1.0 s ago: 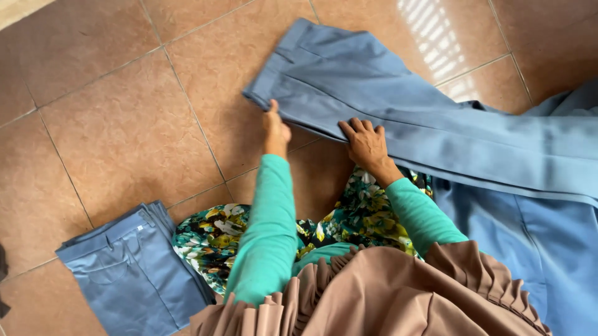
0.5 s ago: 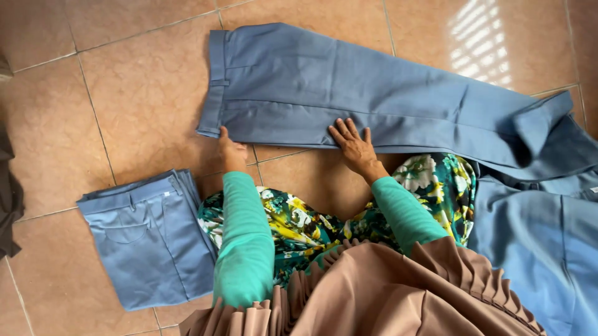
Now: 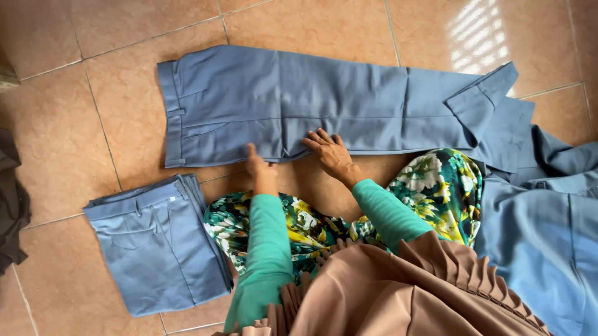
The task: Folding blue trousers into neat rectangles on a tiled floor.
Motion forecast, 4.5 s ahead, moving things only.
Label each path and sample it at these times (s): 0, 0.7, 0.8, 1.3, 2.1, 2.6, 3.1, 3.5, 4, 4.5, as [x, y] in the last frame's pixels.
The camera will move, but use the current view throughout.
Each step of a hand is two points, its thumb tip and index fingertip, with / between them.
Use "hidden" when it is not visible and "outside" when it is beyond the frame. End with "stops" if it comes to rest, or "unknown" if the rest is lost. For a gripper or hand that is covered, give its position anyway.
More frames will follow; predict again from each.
blue trousers: [341, 107] [286, 111] [288, 109] [295, 107] [285, 114] [311, 122] [276, 119] [274, 120] [331, 117] [334, 118]
left hand: [245, 145]/[250, 156] [242, 133]/[232, 126] [297, 139]/[299, 127] [317, 141]/[318, 140] [324, 162]/[328, 146] [342, 173]/[356, 146] [266, 140]/[275, 139] [282, 154]/[267, 144] [347, 160]/[340, 143] [269, 141]/[283, 143]
right hand: [319, 148]/[303, 140] [357, 144]/[346, 130] [375, 130]/[372, 104] [440, 111]/[467, 82] [438, 123]/[457, 117] [490, 114]/[490, 99] [323, 140]/[324, 119] [379, 150]/[401, 131] [433, 122]/[435, 101] [311, 150]/[314, 117]

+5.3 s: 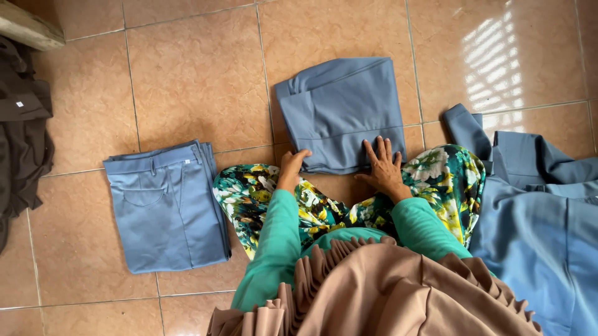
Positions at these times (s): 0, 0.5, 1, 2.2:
blue trousers: [341, 117] [294, 121] [334, 117] [141, 176]
left hand: [311, 154]/[301, 153] [305, 120]/[291, 106] [332, 164]/[330, 179] [155, 234]/[140, 224]
right hand: [356, 178]/[365, 141] [336, 166]/[337, 168] [356, 153]/[354, 160] [181, 110]/[181, 92]

